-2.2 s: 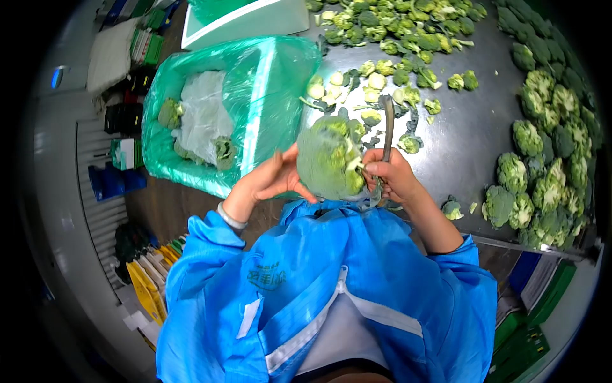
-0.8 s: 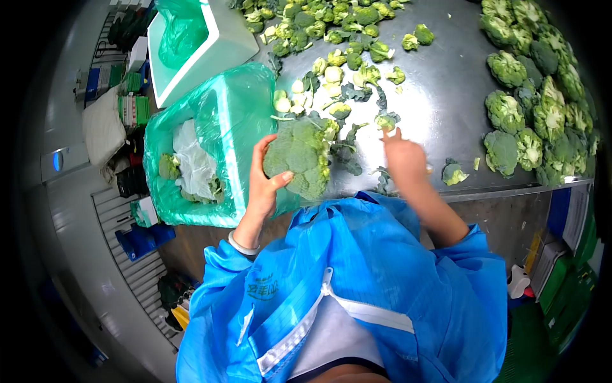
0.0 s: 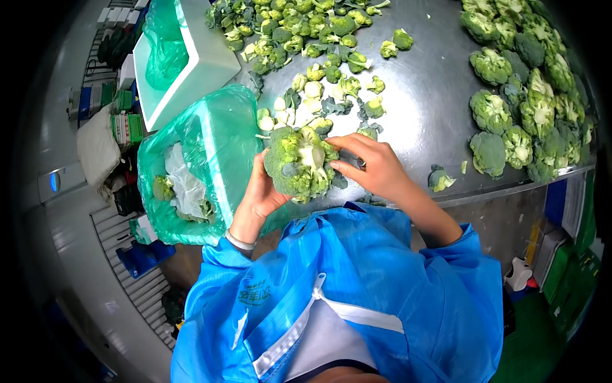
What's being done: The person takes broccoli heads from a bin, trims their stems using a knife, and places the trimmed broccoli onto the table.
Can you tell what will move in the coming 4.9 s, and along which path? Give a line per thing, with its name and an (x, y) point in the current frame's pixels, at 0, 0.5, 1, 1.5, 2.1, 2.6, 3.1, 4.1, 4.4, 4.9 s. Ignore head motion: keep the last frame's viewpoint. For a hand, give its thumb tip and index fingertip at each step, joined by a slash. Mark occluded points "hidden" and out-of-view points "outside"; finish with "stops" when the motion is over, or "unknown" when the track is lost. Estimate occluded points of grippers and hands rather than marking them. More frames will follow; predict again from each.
curved knife: (343, 163) (342, 167) hidden hidden hidden hidden (300, 166) (262, 192) (290, 134) (483, 99)
broccoli head: (299, 164) (300, 169) (313, 169) (361, 140) (525, 60) hidden hidden hidden hidden hidden
small broccoli head: (163, 188) (163, 188) (163, 188) (163, 188) (163, 188) (157, 192) (159, 183) (237, 204) (266, 188) (445, 87)
left hand: (264, 148)/(296, 144) (271, 153)/(298, 155) (285, 153)/(305, 155) (329, 122)/(355, 132) (295, 145)/(304, 138) (167, 199)/(152, 194) (161, 192)/(145, 185) (232, 224)/(199, 201) (261, 210)/(236, 179) (316, 158)/(298, 116)
right hand: (337, 166)/(333, 142) (370, 155)/(356, 141) (329, 166)/(330, 149) (374, 153)/(374, 124) (526, 74)/(526, 68) (437, 95)/(438, 89) (302, 172)/(300, 165) (261, 198)/(250, 183) (278, 159)/(289, 156) (473, 91)/(469, 94)

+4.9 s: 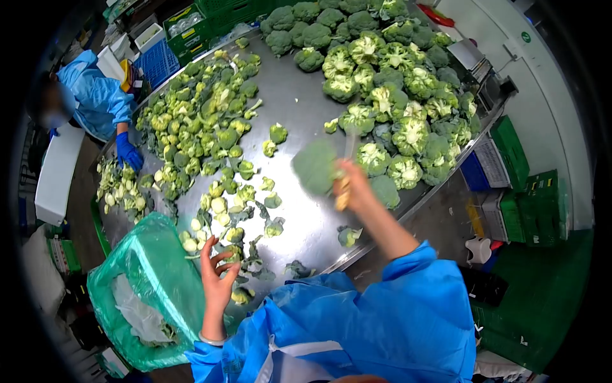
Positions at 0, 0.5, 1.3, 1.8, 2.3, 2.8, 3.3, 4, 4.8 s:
curved knife: (348, 163) (401, 67) (209, 278) (165, 298) (214, 299) (214, 303) (212, 296) (310, 211) (416, 113)
leafy broccoli head: (166, 333) (166, 333) (156, 334) (164, 331) (206, 312) (183, 325) (180, 328) (177, 315) (389, 96)
left hand: (237, 266)/(213, 239) (189, 281)/(175, 269) (165, 343)/(150, 327) (159, 346)/(152, 314) (200, 321)/(193, 301) (201, 334)/(163, 314) (204, 331)/(171, 333) (188, 317)/(158, 306) (209, 270)/(211, 259)
right hand: (338, 161)/(337, 165) (385, 68)/(381, 69) (216, 293)/(216, 291) (168, 321)/(159, 301) (224, 287)/(210, 284) (223, 288)/(207, 287) (226, 290)/(213, 290) (256, 265)/(252, 265) (409, 96)/(408, 105)

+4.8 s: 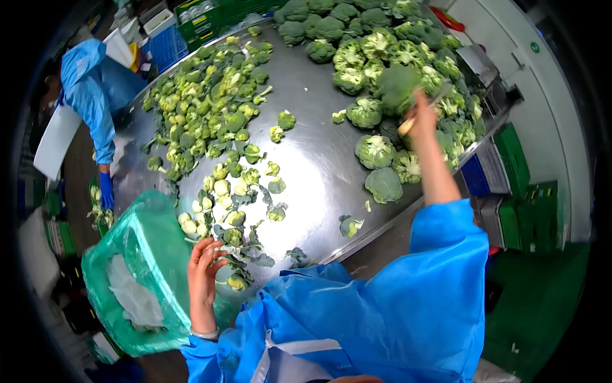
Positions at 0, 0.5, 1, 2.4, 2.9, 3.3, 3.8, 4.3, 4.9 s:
curved knife: (425, 107) (301, 182) (205, 245) (185, 272) (220, 283) (230, 258) (243, 226) (277, 233) (252, 260)
broccoli head: (143, 256) (143, 256) (143, 256) (187, 286) (204, 283) (216, 281) (227, 250) (231, 241) (224, 261)
left hand: (210, 249)/(212, 239) (145, 295)/(134, 288) (157, 296)/(145, 284) (165, 329)/(152, 299) (187, 309)/(172, 285) (202, 307)/(186, 285) (236, 282)/(194, 250) (228, 269)/(203, 238) (228, 287)/(196, 261)
right hand: (418, 90)/(417, 99) (298, 197)/(297, 195) (214, 264)/(208, 257) (192, 300)/(183, 275) (234, 271)/(215, 268) (252, 249)/(247, 244) (237, 253)/(235, 237) (273, 240)/(259, 224) (275, 253)/(265, 249)

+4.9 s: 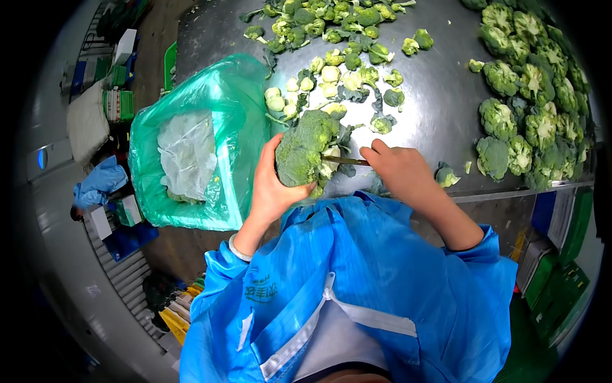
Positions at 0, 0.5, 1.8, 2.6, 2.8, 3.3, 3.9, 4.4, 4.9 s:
curved knife: (352, 161) (385, 144) hidden (343, 118) (311, 129) (284, 146) (225, 134) (302, 166) (352, 132)
broccoli head: (309, 151) (307, 149) (572, 135) hidden hidden hidden hidden hidden hidden
broccoli head: hidden hidden hidden (194, 127) (194, 127) (167, 143) (207, 167) (269, 173) (260, 185)
translucent white plastic sheet: (187, 153) (187, 153) (187, 153) (184, 162) (182, 172) (169, 175) stops
left hand: (311, 182)/(283, 137) (308, 164)/(287, 135) (202, 142)/(189, 127) (178, 162)/(174, 153) (158, 189)/(155, 179) (183, 154)/(170, 129) (173, 189)/(188, 158) (258, 184)/(261, 163) (259, 194)/(236, 170)
right hand: (383, 164)/(374, 155) (395, 159)/(388, 145) (566, 137)/(570, 147) (349, 133)/(340, 121) (314, 140)/(307, 130) (290, 153)/(282, 145) (222, 173)/(221, 138) (310, 161)/(291, 148) (366, 142)/(360, 135)

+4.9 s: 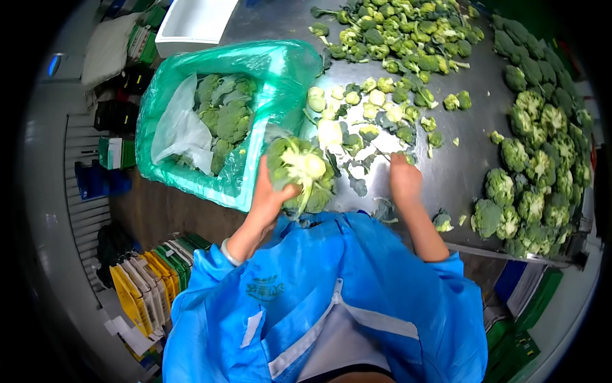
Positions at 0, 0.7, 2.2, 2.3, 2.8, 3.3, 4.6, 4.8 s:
curved knife: (386, 157) (334, 173) (531, 109) (516, 116) (392, 166) (349, 159) (342, 155) (324, 153)
broccoli head: (300, 173) (288, 146) hidden hidden hidden hidden hidden hidden
large broccoli head: (232, 123) (232, 123) (232, 123) (232, 123) (235, 125) (197, 131) (273, 176) (290, 171)
left hand: (299, 182)/(278, 150) (295, 166)/(264, 129) (247, 132)/(248, 124) (210, 132)/(211, 127) (243, 117)/(222, 104) (172, 133)/(186, 125) (263, 176)/(254, 145) (271, 174)/(265, 140)
right hand: (396, 170)/(392, 162) (363, 175)/(352, 165) (522, 114)/(526, 111) (493, 126)/(492, 122) (385, 180)/(385, 178) (350, 161)/(343, 149) (332, 174)/(330, 155) (304, 172)/(314, 147)

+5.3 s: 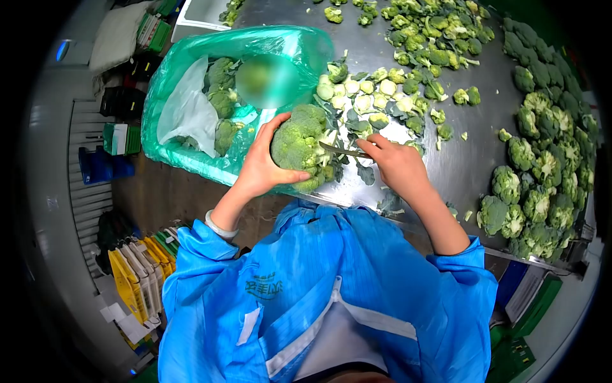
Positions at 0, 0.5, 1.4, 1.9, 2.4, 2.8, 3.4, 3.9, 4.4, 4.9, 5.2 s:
curved knife: (350, 152) (403, 145) (375, 149) (383, 135) (391, 122) (403, 143) (363, 153) (375, 142) (378, 136) (372, 159) (362, 160)
large broccoli head: (304, 147) (316, 157) (326, 146) (323, 145) (345, 129) (328, 124) (325, 132) (335, 129) (336, 133) (332, 135) (340, 144)
left hand: (306, 176)/(285, 113) (311, 187)/(301, 120) (295, 150)/(311, 120) (306, 151)/(303, 118) (319, 154)/(318, 116) (291, 123)/(323, 123) (293, 130)/(320, 135) (294, 122)/(322, 128) (298, 145)/(322, 122) (314, 143)/(306, 110) (324, 154)/(314, 114)
right hand: (381, 158)/(364, 144) (405, 155)/(402, 147) (390, 154)/(385, 141) (412, 156)/(410, 150) (373, 128)/(366, 139) (392, 141)/(391, 130) (387, 158)/(383, 147) (354, 141)/(365, 121) (358, 150)/(366, 125) (391, 165)/(386, 148) (389, 167)/(381, 152)

